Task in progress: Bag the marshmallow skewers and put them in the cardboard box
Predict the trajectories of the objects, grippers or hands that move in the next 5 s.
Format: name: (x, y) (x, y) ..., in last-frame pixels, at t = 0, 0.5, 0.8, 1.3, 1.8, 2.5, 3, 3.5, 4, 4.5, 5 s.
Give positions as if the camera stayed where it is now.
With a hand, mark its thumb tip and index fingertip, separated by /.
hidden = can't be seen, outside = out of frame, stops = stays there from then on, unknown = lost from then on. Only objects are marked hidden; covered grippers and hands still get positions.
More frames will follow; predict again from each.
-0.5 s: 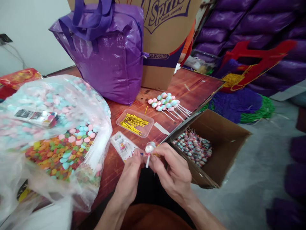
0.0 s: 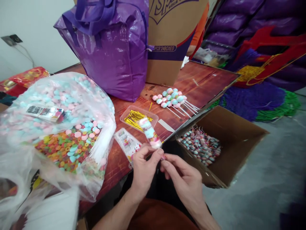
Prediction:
clear printed candy bag: (128, 144) (131, 146) (135, 149) (148, 144) (144, 135) (134, 131) (132, 134) (133, 138) stops
pink and blue marshmallow skewer: (174, 102) (174, 102) (174, 102) (174, 102) (174, 102) (173, 101) (163, 141) (162, 150) (165, 146) (163, 148) (161, 147)
left hand: (163, 150)/(164, 155) (127, 145)/(128, 147) (134, 143)/(132, 146) (144, 143)/(144, 142) (142, 131)/(137, 135) (130, 127)/(128, 130) (127, 130)/(126, 132) (129, 132)/(129, 133) (130, 132)/(130, 135) (132, 132)/(130, 135) (130, 131)/(128, 134)
right hand: (163, 161)/(159, 160) (183, 147)/(180, 145) (141, 152)/(141, 149) (151, 144)/(156, 154) (157, 136)/(163, 151) (169, 109)/(166, 112) (182, 153)/(180, 157) (181, 156)/(178, 162) (186, 154)/(183, 158) (184, 156)/(181, 159) (182, 157)/(180, 159)

